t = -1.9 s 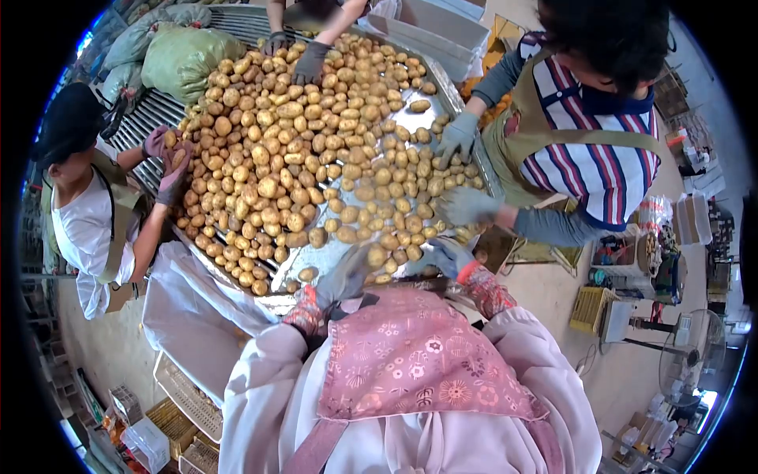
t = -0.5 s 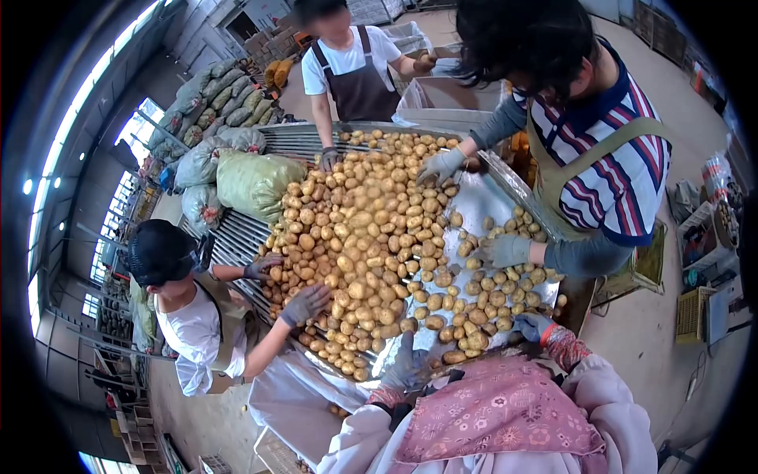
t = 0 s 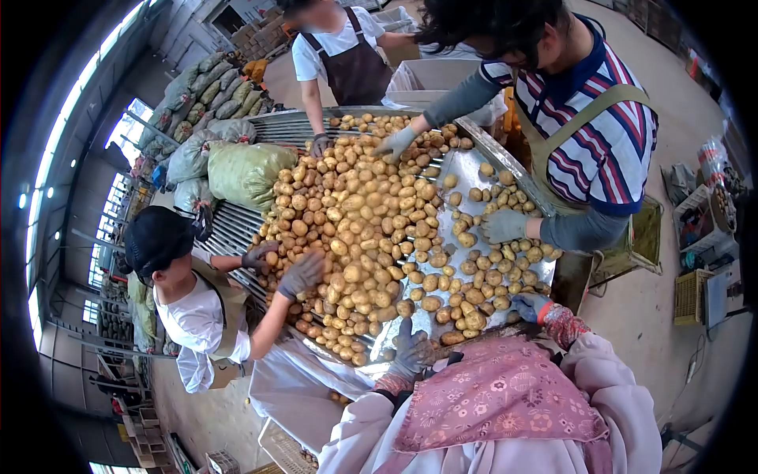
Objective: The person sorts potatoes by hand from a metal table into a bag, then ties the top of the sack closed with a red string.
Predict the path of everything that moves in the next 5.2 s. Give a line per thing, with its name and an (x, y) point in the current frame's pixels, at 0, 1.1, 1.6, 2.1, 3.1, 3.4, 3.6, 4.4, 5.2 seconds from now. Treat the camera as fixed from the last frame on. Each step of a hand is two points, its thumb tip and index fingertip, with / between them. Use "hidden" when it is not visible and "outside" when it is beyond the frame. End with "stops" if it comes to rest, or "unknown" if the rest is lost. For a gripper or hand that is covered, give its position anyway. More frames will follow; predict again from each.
left hand: (407, 317)/(416, 338) (407, 320)/(387, 303) (422, 325)/(411, 308) (434, 325)/(431, 309) (398, 317)/(435, 305) (397, 315)/(431, 318) (395, 316)/(426, 319) (412, 331)/(406, 315) (405, 322)/(416, 301)
right hand: (516, 303)/(513, 298) (524, 292)/(519, 280) (532, 286)/(531, 284) (512, 282)/(511, 275) (526, 299)/(523, 294) (519, 305)/(516, 299) (520, 304)/(517, 299) (529, 287)/(524, 287) (525, 305)/(522, 300)

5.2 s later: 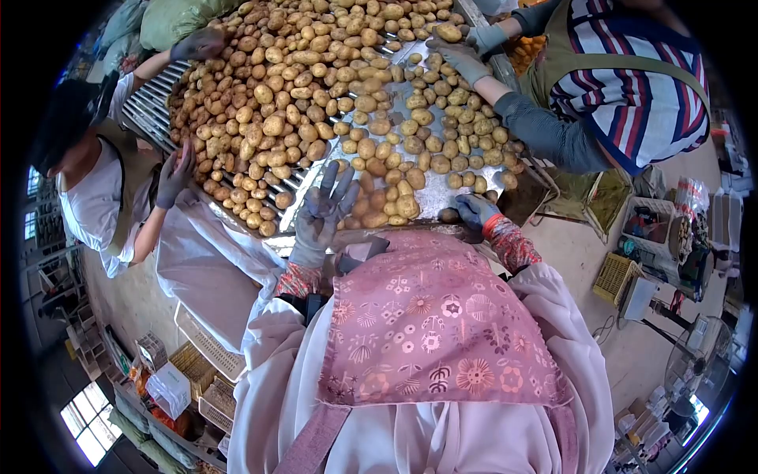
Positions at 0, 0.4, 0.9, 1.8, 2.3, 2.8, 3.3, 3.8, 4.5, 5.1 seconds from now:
small yellow-brown potato: hidden hidden hidden hidden (311, 183) (333, 200) (321, 224) (352, 198) (238, 272) hidden
left hand: (314, 188)/(332, 164) (310, 202)/(311, 216) (312, 208)/(306, 217) (338, 181)/(344, 174) (318, 164)/(329, 161) (324, 180)/(338, 178) (326, 226)/(313, 206) (308, 210)/(314, 184) (224, 263)/(229, 250) (204, 212)/(190, 210)
right hand: (460, 203)/(458, 196) (454, 199)/(451, 191) (468, 182)/(464, 172) (408, 136)/(422, 134) (380, 189)/(368, 172) (385, 182)/(373, 166) (409, 188)/(400, 175) (351, 204)/(340, 185) (462, 198)/(452, 181) (454, 188)/(455, 176)

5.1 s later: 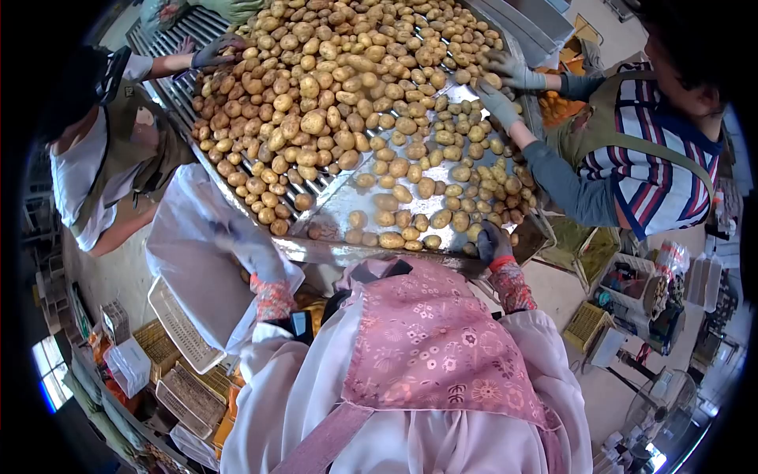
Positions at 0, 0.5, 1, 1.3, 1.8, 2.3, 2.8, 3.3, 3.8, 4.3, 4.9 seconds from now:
large oblong potato: hidden hidden hidden hidden hidden (409, 196) (372, 230) (357, 243) (342, 248) (300, 259) (296, 240)
large round potato: hidden hidden hidden hidden hidden hidden (364, 260) (351, 272) (335, 280) (303, 289) (302, 270)
left hand: (232, 208)/(213, 200) (367, 154)/(359, 143) (367, 97)/(375, 85) (368, 67)/(377, 53) (368, 75)/(381, 62) (412, 203)/(418, 189) (347, 210)/(386, 213) (330, 238)/(353, 220) (317, 249)/(332, 228) (278, 260)/(294, 238) (280, 248)/(286, 227)
right hand: (478, 232)/(481, 221) (469, 238)/(471, 225) (487, 255)/(489, 243) (494, 277)/(498, 266) (503, 289)/(509, 278) (509, 263)/(513, 254) (461, 228)/(475, 208) (457, 232)/(465, 214) (445, 219)/(443, 198) (450, 208)/(446, 201) (453, 199)/(449, 189)

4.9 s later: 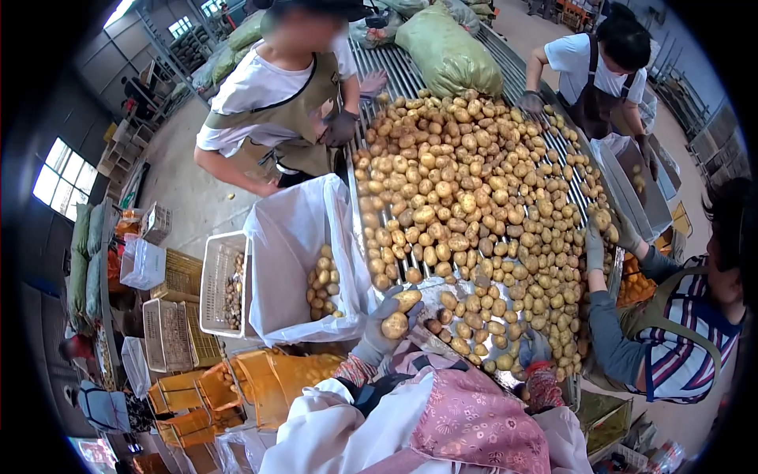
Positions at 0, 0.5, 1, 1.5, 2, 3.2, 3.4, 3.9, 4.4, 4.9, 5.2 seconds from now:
large oblong potato: (405, 301) (421, 286) (331, 283) (319, 291) (476, 344) (329, 299) hidden hidden hidden hidden hidden
large round potato: (394, 326) (418, 313) (340, 310) hidden hidden hidden hidden hidden hidden hidden hidden
left hand: (392, 299)/(402, 287) (402, 275)/(427, 274) (323, 285)/(341, 276) (330, 286)/(320, 280) (484, 354)/(492, 330) (323, 274)/(321, 267) (406, 296)/(402, 274) (471, 345)/(484, 321) (476, 349)/(492, 323) (464, 337)/(474, 316) (452, 336)/(461, 316)
right hand: (523, 338)/(524, 328) (529, 349)/(531, 342) (538, 368)/(541, 359) (520, 381)/(524, 371) (488, 361)/(495, 353) (516, 363)/(520, 351) (522, 370)/(523, 360) (545, 365)/(548, 360) (516, 369)/(527, 351) (520, 354)/(528, 346) (521, 354)/(526, 344)

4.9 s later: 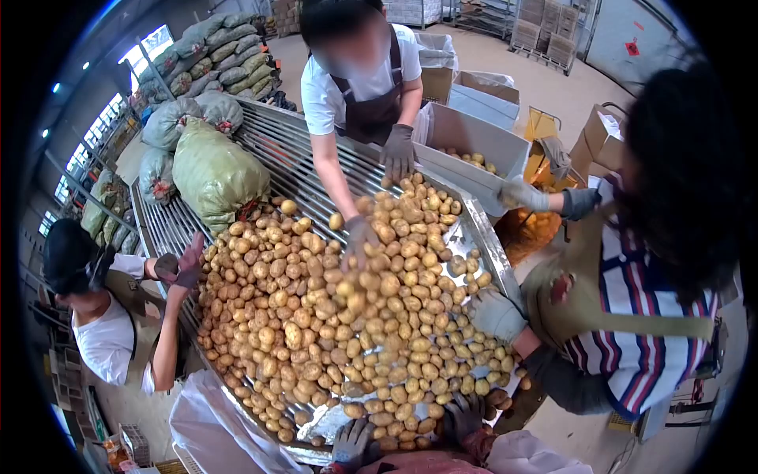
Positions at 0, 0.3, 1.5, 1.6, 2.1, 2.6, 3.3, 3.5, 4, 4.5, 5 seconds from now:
left hand: (377, 442)/(370, 422) (371, 443)/(366, 422) (371, 449)/(370, 424) (369, 448)/(368, 425) (365, 444)/(363, 424) (375, 440)/(374, 422) (358, 443)/(361, 428) (359, 444)/(357, 426) (354, 436)/(340, 419) (342, 385)/(334, 368) (355, 374)/(345, 352)
right hand: (447, 414)/(449, 403) (448, 412)/(447, 401) (460, 419)/(457, 408) (447, 421)/(445, 406) (468, 408)/(468, 395) (472, 439)/(472, 428) (460, 434)/(458, 414) (476, 408)/(476, 398) (455, 435)/(449, 415) (448, 438)/(450, 414) (447, 437)/(448, 415)

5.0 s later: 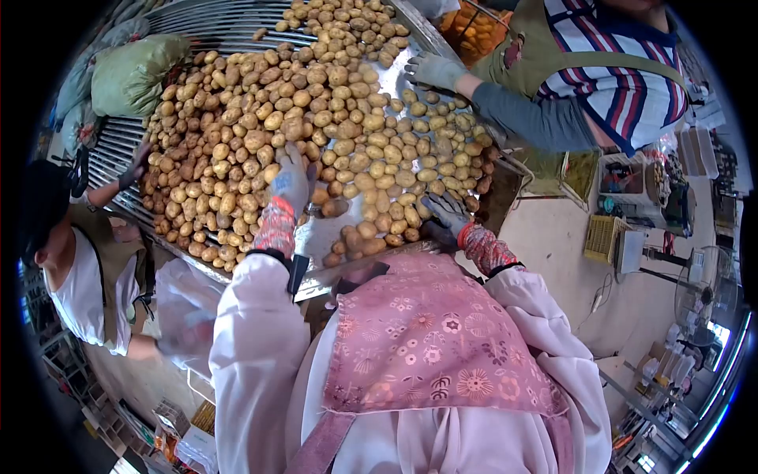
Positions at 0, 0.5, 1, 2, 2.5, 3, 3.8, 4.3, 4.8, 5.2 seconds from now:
small yellowish potato: hidden hidden hidden hidden hidden hidden (383, 198) (323, 310) hidden hidden
left hand: (313, 167)/(297, 147) (350, 254)/(342, 233) (349, 247)/(342, 240) (357, 258)/(360, 234) (326, 253)/(311, 231) (329, 246)/(321, 223) (345, 242)/(342, 223) (300, 300)/(309, 293) (295, 376)/(304, 369) (233, 403)/(230, 388)
right hand: (430, 225)/(423, 197) (439, 218)/(433, 207) (453, 225)/(447, 212) (447, 220)/(437, 209) (435, 216)/(429, 207) (406, 174)/(407, 172) (376, 211)/(376, 186) (432, 214)/(419, 208) (383, 230)/(375, 226) (421, 216)/(413, 210)

